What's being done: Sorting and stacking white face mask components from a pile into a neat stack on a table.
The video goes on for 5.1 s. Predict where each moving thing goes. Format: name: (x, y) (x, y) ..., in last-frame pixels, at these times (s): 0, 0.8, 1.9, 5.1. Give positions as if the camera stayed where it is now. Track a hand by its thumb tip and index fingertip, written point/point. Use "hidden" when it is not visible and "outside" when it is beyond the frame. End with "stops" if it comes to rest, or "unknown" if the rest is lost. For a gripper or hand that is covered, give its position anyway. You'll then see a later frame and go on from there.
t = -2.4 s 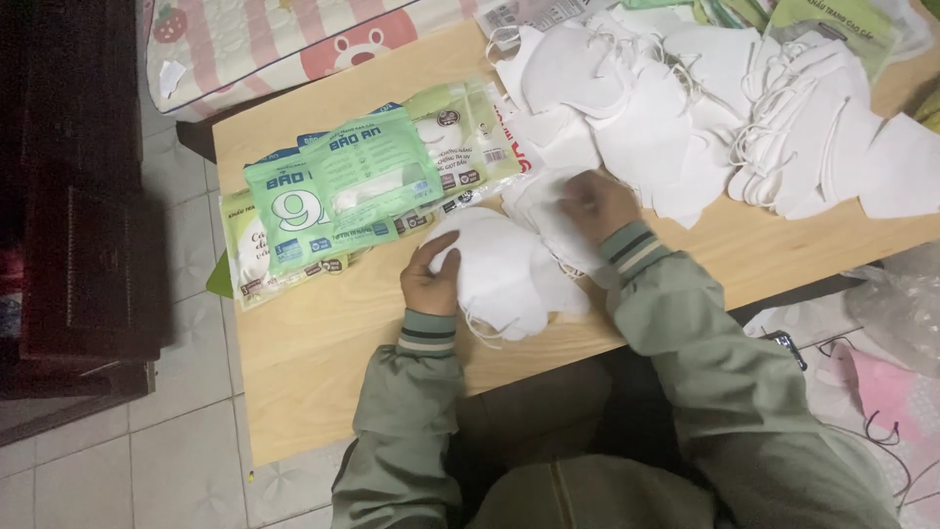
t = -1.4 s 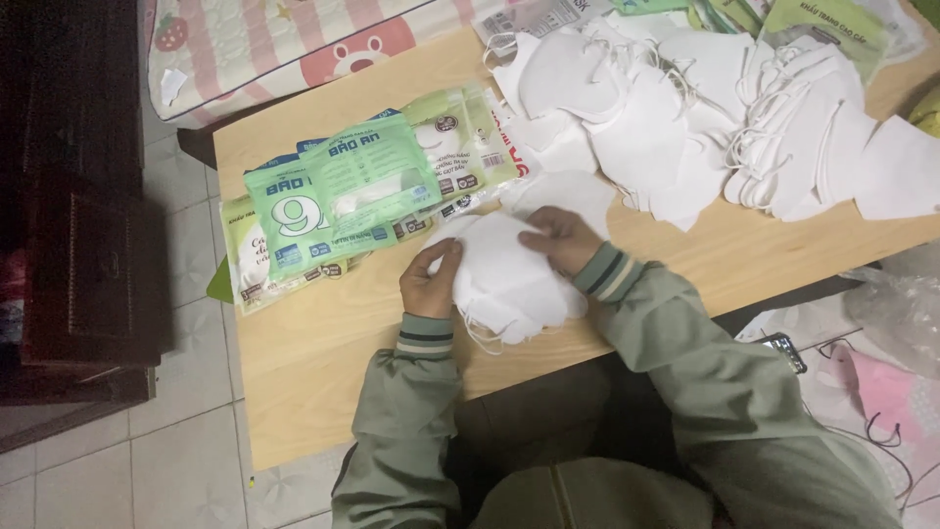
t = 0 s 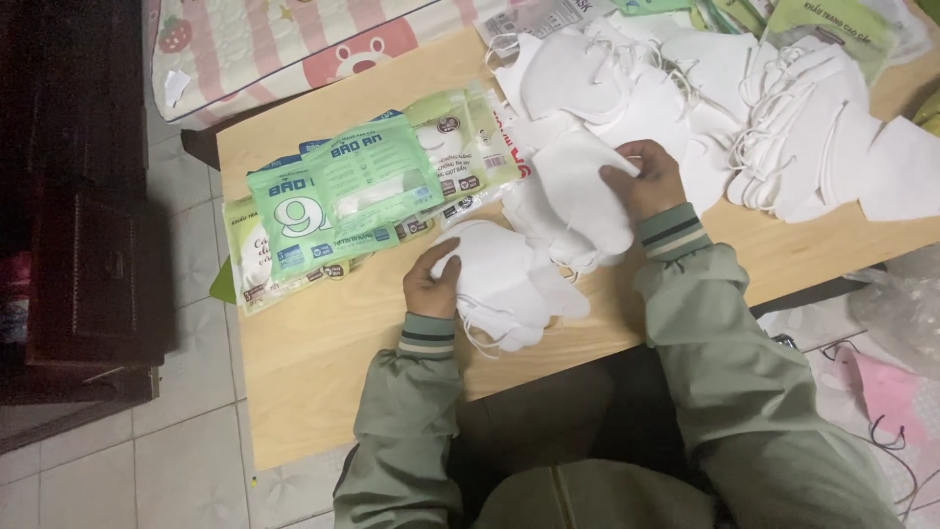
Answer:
white face mask: (583, 191) (503, 269) hidden hidden
white face mask: hidden (554, 217) (509, 252) hidden
left hand: (455, 258)/(454, 240) (451, 254)/(453, 249) (456, 250)/(458, 239) (433, 293)/(426, 264)
right hand: (609, 169)/(618, 151) (568, 205)/(576, 173) (539, 219)/(539, 207) (526, 239)/(516, 226)

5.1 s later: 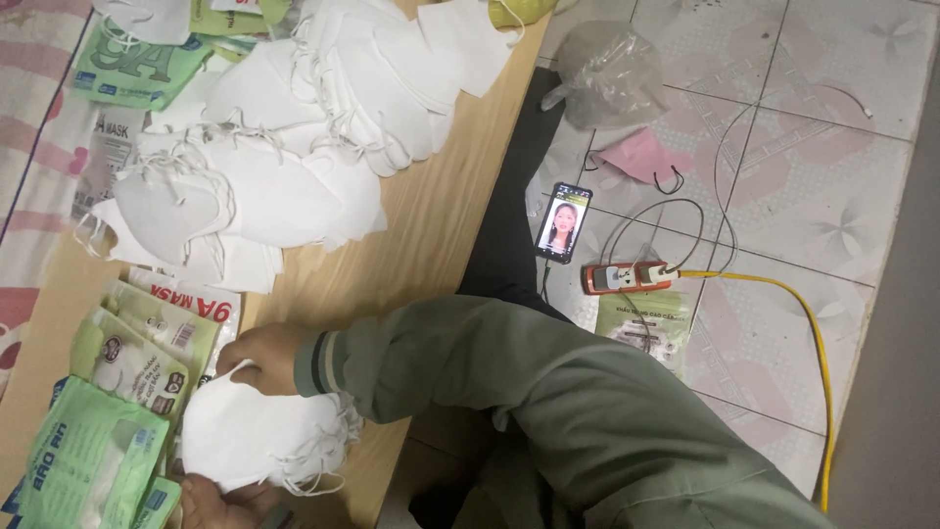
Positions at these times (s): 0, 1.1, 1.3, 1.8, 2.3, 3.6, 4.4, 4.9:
stack of white face masks: (267, 433) (235, 462) (221, 483) (180, 509) (164, 447) outside stops
small stack of white face masks: hidden hidden hidden outside (145, 527) (223, 466) (257, 456) (245, 465)
white face mask: hidden hidden hidden hidden hidden (244, 393) (238, 448) (231, 458)
left hand: (245, 468)/(210, 457) (202, 459)/(157, 471) (225, 448)/(212, 455) outside outside (170, 508)/(164, 483) (189, 492)/(185, 467) (174, 505)/(169, 481)
right hand: (242, 375)/(223, 373) (240, 381)/(231, 378) (244, 385)/(236, 382) (280, 486)/(241, 458) (304, 365)/(261, 346) (209, 359)/(198, 349) (215, 411)/(202, 382) (264, 313)/(246, 272)

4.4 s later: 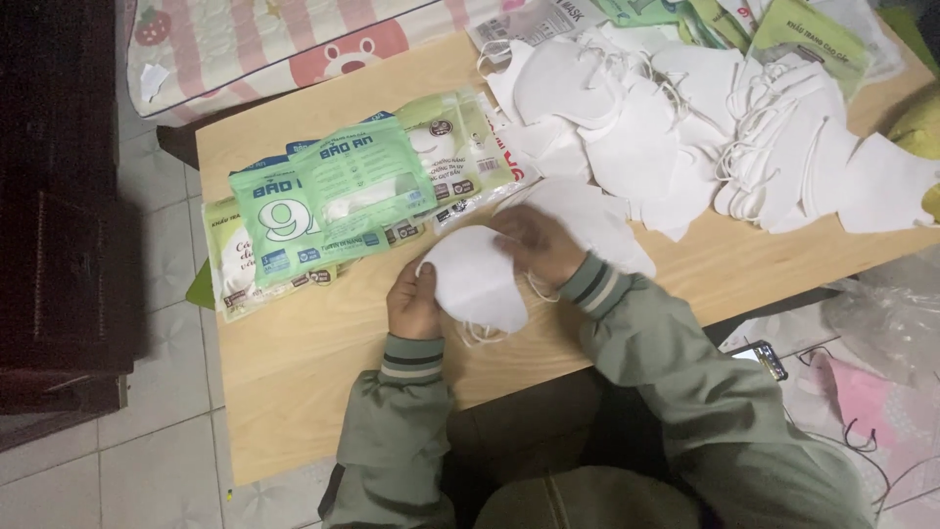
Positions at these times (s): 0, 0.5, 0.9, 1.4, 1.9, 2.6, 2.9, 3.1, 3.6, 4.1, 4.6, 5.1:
white face mask: (585, 220) (553, 225) (553, 227) (516, 247) (477, 279) (467, 281) (474, 284) (471, 283) hidden hidden hidden hidden
white face mask: hidden hidden hidden hidden (574, 219) (574, 219) (566, 224) (570, 223) (502, 273) (489, 277) (482, 276) hidden
white face mask: hidden hidden hidden hidden hidden hidden hidden hidden (587, 217) (587, 217) (573, 214) (494, 266)
left hand: (421, 268)/(427, 251) (412, 266)/(417, 249) (411, 265)/(416, 249) (415, 263)/(421, 247) (425, 264)/(433, 250) (424, 266)/(407, 236) (426, 270)/(431, 249) (422, 270)/(427, 249) (438, 264)/(432, 250) (440, 268)/(435, 252) (435, 267)/(429, 252) (437, 260)/(426, 252)
right hand: (503, 239)/(504, 215) (567, 213)/(580, 179) (586, 196)/(586, 182) (555, 202)/(553, 195) (499, 245)/(503, 238) (584, 210)/(594, 175) (578, 212)/(590, 180) (591, 195)/(595, 178) (515, 239)/(518, 224) (576, 198)/(588, 171) (583, 183)/(587, 167) (512, 234)/(517, 229)

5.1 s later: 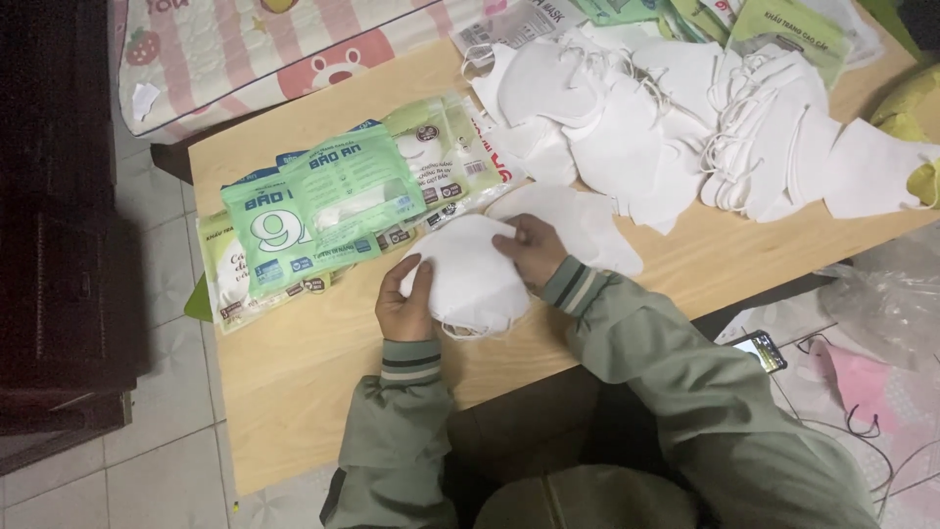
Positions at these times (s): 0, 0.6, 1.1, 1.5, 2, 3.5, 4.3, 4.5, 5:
white face mask: (470, 270) (462, 278) (461, 279) (453, 287) hidden hidden hidden hidden hidden
white face mask: (573, 222) (573, 222) (535, 227) (500, 245) (453, 284) hidden hidden hidden hidden
white face mask: hidden hidden hidden hidden (566, 221) (473, 281) (468, 286) (467, 285) hidden
white face mask: hidden hidden hidden hidden hidden (567, 221) (534, 230) (537, 226) (473, 291)
right hand: (496, 237)/(502, 231) (552, 203)/(566, 171) (558, 198)/(559, 182) (528, 212)/(532, 201) (484, 250)/(490, 238) (491, 251)/(498, 241) (561, 221)/(564, 204) (554, 205)/(560, 192) (485, 261)/(489, 245)

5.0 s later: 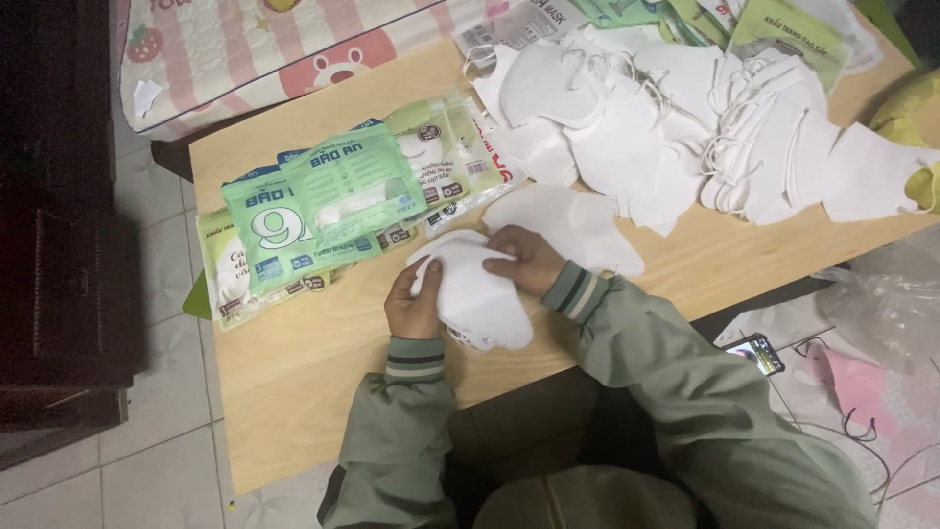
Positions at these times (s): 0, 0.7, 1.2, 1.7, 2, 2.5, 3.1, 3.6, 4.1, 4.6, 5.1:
small stack of white face masks: (470, 301) (472, 299) (469, 299) (476, 310) (471, 306) (473, 304) (479, 308) (481, 308) (485, 310) (482, 311) (482, 319)
white face mask: (567, 222) (567, 222) (529, 210) (476, 275) (501, 247) (476, 289) (486, 295) (484, 296) hidden hidden hidden
white face mask: hidden hidden hidden hidden hidden (581, 221) (560, 232) (544, 260) (489, 297) (485, 296) hidden
white face mask: hidden hidden hidden hidden hidden hidden hidden hidden (530, 225) (540, 231) (505, 264)
left hand: (429, 265)/(423, 259) (431, 272)/(426, 257) (422, 269)/(422, 259) (411, 269)/(420, 264) (405, 270)/(414, 264) (428, 269)/(426, 261) (435, 273)/(437, 260) (436, 272)/(439, 262) (437, 271)/(435, 264) (436, 269)/(435, 263) (422, 270)/(424, 262)
right hand: (488, 261)/(492, 245) (557, 218)/(572, 182) (572, 181)/(574, 170) (505, 243)/(508, 232) (531, 217)/(533, 204) (508, 239)/(509, 225) (590, 214)/(597, 189) (545, 227)/(544, 211) (527, 226)/(531, 210) (565, 217)/(574, 194) (521, 238)/(524, 222)

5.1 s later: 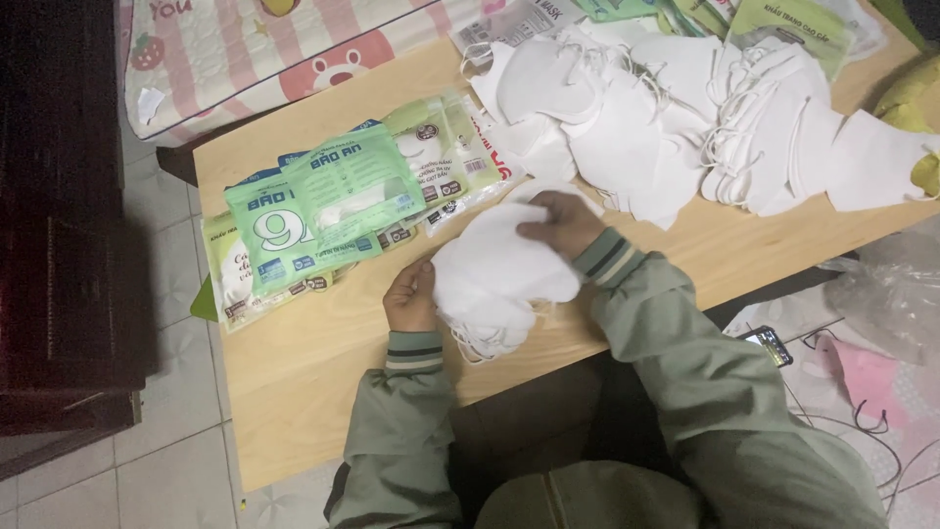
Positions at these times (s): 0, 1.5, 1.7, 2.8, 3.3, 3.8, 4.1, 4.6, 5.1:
white face mask: hidden (511, 251) (480, 287) (477, 288) hidden hidden hidden hidden hidden
white face mask: hidden hidden (545, 211) (532, 207) (484, 267) (475, 241) (482, 259) (478, 285) (478, 287)
left hand: (422, 267)/(424, 259) (417, 265)/(421, 254) (436, 266)/(429, 255) (428, 271)/(426, 258) (424, 264)/(432, 262) (413, 266)/(422, 262) (424, 264)/(410, 243) (435, 271)/(435, 256) (437, 272)/(437, 259)
right hand: (519, 233)/(522, 216) (532, 220)/(531, 208) (487, 259)/(491, 242) (558, 179)/(564, 169) (500, 232)/(497, 214) (526, 206)/(524, 196) (519, 223)/(517, 212) (545, 206)/(547, 189) (552, 213)/(553, 185)

